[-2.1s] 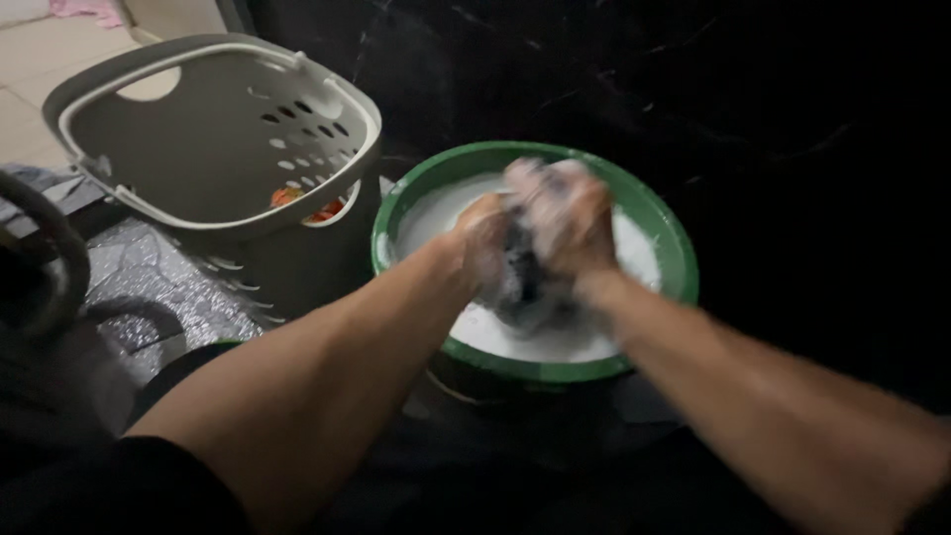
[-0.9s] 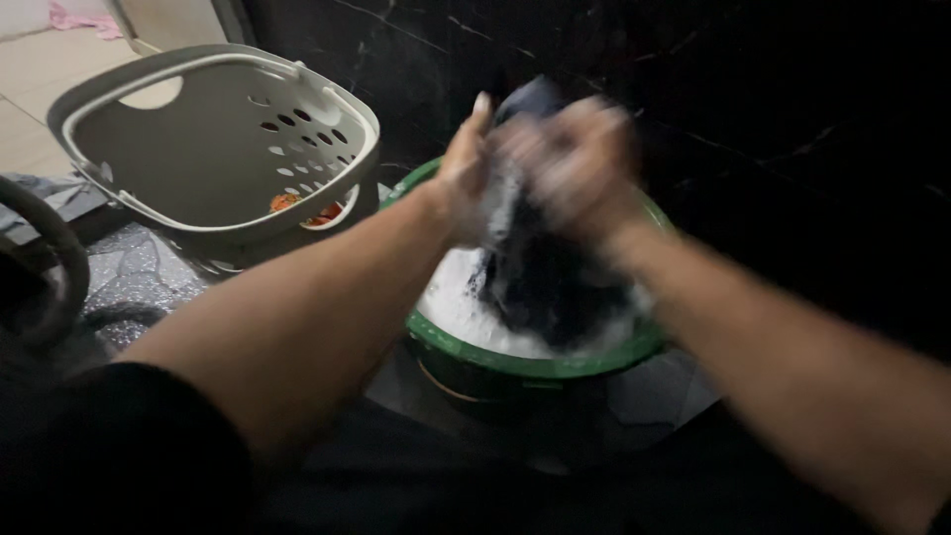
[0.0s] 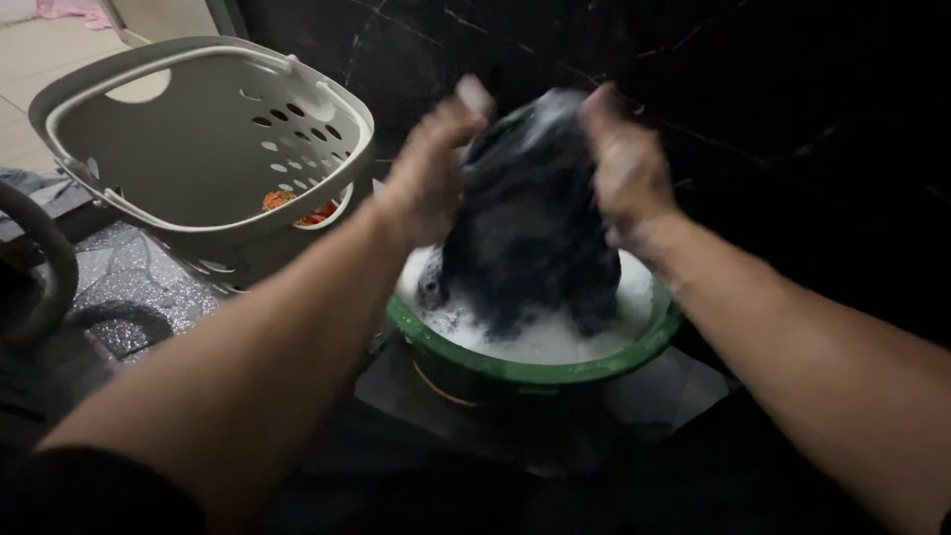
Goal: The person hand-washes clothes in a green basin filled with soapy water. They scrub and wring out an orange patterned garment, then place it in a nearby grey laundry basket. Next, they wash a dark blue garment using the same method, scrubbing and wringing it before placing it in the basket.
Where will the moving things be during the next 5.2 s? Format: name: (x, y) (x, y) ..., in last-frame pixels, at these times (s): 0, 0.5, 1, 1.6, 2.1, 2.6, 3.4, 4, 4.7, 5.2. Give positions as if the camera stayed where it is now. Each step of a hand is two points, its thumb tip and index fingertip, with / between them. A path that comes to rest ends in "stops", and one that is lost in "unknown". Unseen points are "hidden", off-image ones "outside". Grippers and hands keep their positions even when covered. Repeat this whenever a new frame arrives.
dark blue garment: (528, 223) (527, 284) (549, 271) (558, 208) (536, 269) (557, 236) (559, 274) (575, 251) (593, 232) (557, 281)
left hand: (504, 135)/(502, 156) (547, 151)/(576, 180) (540, 199)/(559, 214) (497, 154)/(524, 180) (551, 155)/(566, 184) (505, 144)/(484, 170) (534, 168)/(573, 211) (547, 225)/(503, 210) (546, 211)/(532, 230) (480, 247)/(466, 245)
right hand: (602, 110)/(575, 127) (490, 207)/(521, 207) (554, 153)/(556, 154) (631, 87)/(613, 107) (531, 187)/(554, 178) (574, 149)/(563, 168) (537, 154)/(556, 181) (604, 133)/(578, 169) (631, 100)/(607, 123) (590, 233)/(581, 257)

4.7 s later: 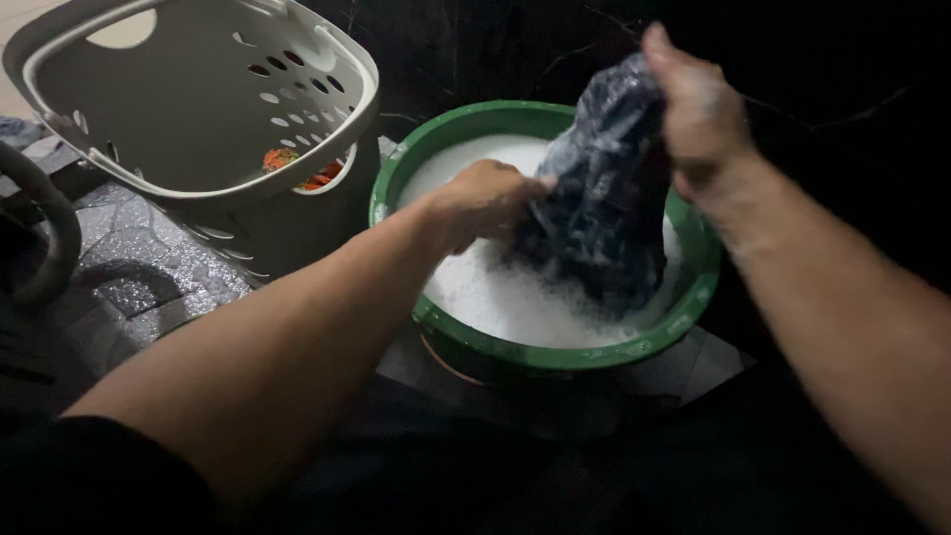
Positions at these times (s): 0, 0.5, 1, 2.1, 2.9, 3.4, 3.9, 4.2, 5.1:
dark blue garment: (602, 193) (561, 247) (546, 203) (568, 243) (530, 230) (525, 242) (539, 236) (526, 220) (535, 249)
left hand: (551, 170)/(534, 191) (478, 210)/(463, 208) (456, 186)/(425, 178) (539, 104)/(569, 163) (555, 181)/(545, 193) (546, 121)/(576, 159) (550, 150)/(563, 182) (587, 122)/(543, 115) (541, 104)/(578, 143)
right hand: (652, 40)/(622, 69) (597, 194)/(586, 221) (559, 155)/(560, 139) (548, 125)/(558, 111) (608, 83)/(582, 115) (504, 97)/(518, 10) (560, 132)/(584, 84) (597, 95)/(574, 102) (515, 142)/(516, 144)

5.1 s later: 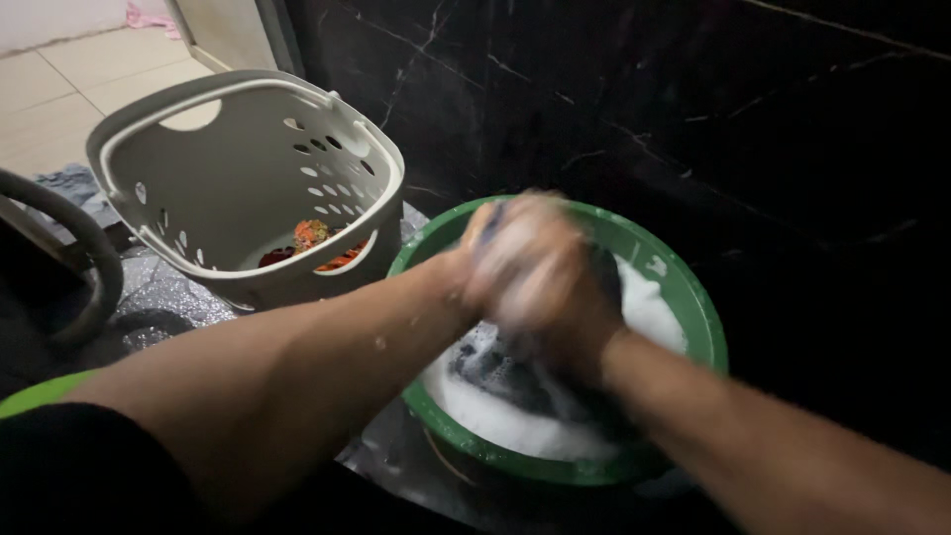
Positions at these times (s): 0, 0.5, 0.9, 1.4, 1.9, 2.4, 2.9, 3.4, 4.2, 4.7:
dark blue garment: (535, 334) (567, 280) (542, 275) (541, 326) (543, 295) (522, 334) (529, 318) (596, 246) (511, 317) (529, 311)
left hand: (550, 203)/(585, 238) (564, 256)/(538, 208) (500, 161)/(535, 203) (560, 220)/(574, 248) (535, 271)/(518, 252) (532, 204)/(562, 239) (549, 219)/(562, 247) (507, 195)/(512, 217) (529, 193)/(558, 227) (537, 228)/(557, 241)
right hand: (521, 238)/(523, 239) (636, 126)/(594, 155) (586, 160)/(607, 153) (528, 218)/(552, 210) (629, 169)/(608, 201) (520, 209)/(541, 230) (559, 228)/(550, 222) (716, 93)/(692, 118) (507, 224)/(527, 233) (539, 195)/(565, 187)

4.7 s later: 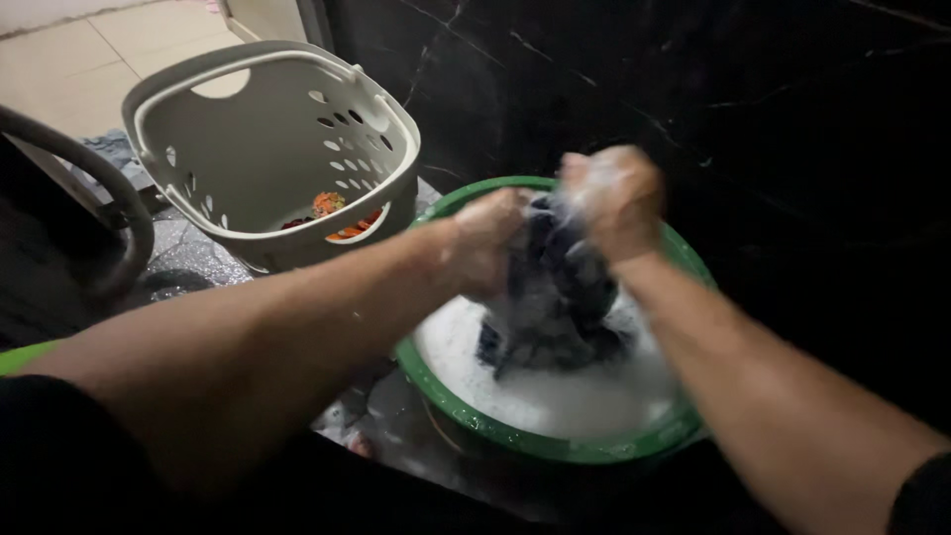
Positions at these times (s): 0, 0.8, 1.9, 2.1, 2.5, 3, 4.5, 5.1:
dark blue garment: (550, 290) (534, 299) (601, 256) (555, 308) (549, 328) (570, 271) (545, 270) (573, 270)
left hand: (563, 205)/(584, 220) (550, 170)/(589, 218) (527, 175)/(519, 202) (529, 151)/(575, 192) (570, 212)/(590, 246) (574, 149)/(545, 171) (565, 182)/(546, 207) (545, 253)/(541, 251)
right hand: (568, 172)/(595, 165) (546, 204)/(578, 181) (732, 96)/(686, 117) (560, 194)/(568, 195) (530, 201)/(544, 227) (671, 116)/(620, 143) (530, 315)/(531, 284) (589, 166)/(587, 171)

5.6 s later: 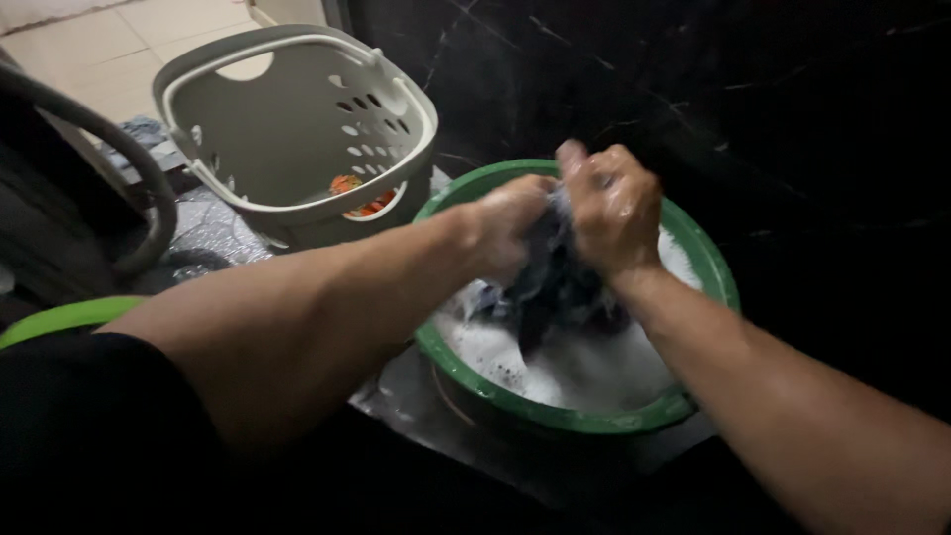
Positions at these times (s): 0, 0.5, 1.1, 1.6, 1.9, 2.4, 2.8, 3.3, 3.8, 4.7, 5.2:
dark blue garment: (550, 275) (553, 271) (584, 240) (615, 210) (583, 242) (563, 297) (595, 256) (593, 233) (580, 235) (546, 263) (587, 253)
left hand: (575, 201)/(587, 226) (551, 178)/(567, 200) (568, 261)/(545, 262) (539, 282)/(525, 285) (541, 170)/(539, 199) (573, 192)/(592, 214) (551, 235)/(536, 245) (470, 195)/(505, 195) (431, 287)/(470, 240) (557, 208)/(554, 231) (584, 145)/(570, 189)
right hand: (563, 159)/(572, 195) (598, 156)/(614, 176) (534, 319)/(540, 292) (691, 68)/(686, 105) (650, 150)/(674, 159) (565, 160)/(582, 198) (646, 169)/(669, 197) (741, 185)/(726, 195) (741, 230)/(728, 219) (556, 192)/(560, 212) (594, 186)/(603, 183)

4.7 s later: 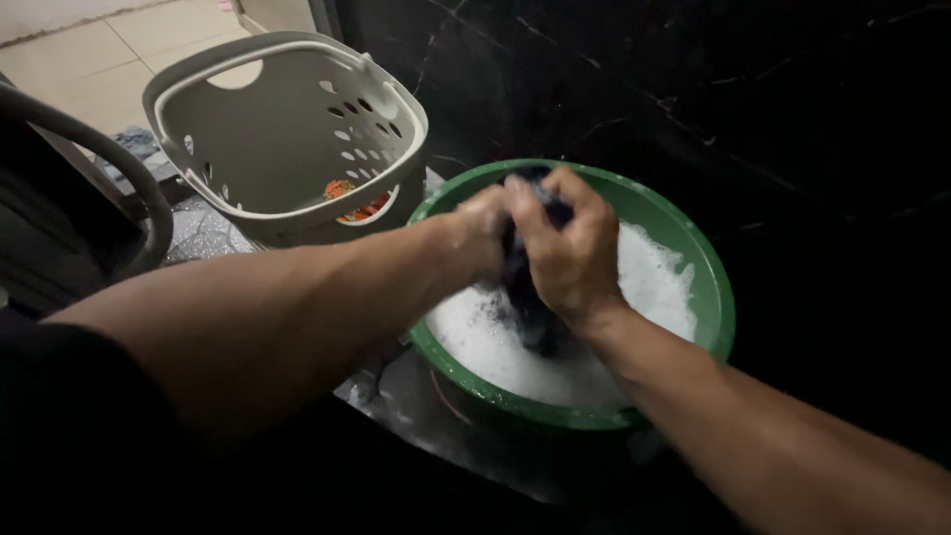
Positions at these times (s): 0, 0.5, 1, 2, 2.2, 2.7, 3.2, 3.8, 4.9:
dark blue garment: (529, 267) (569, 256) (570, 229) (585, 262) (589, 250) (534, 302) (544, 312) (547, 273) (565, 236)
left hand: (541, 212)/(538, 235) (562, 151)/(552, 193) (523, 115)/(565, 160) (573, 263)/(547, 265) (568, 188)/(564, 229) (597, 223)/(609, 237) (546, 249)/(541, 260) (543, 186)/(542, 206) (599, 165)/(598, 154)
right hand: (535, 197)/(540, 217) (573, 191)/(584, 187) (623, 126)/(638, 149) (662, 139)/(640, 178) (662, 141)/(656, 165) (549, 197)/(566, 218) (552, 289)/(560, 269) (559, 261)/(547, 235) (575, 234)/(587, 163)

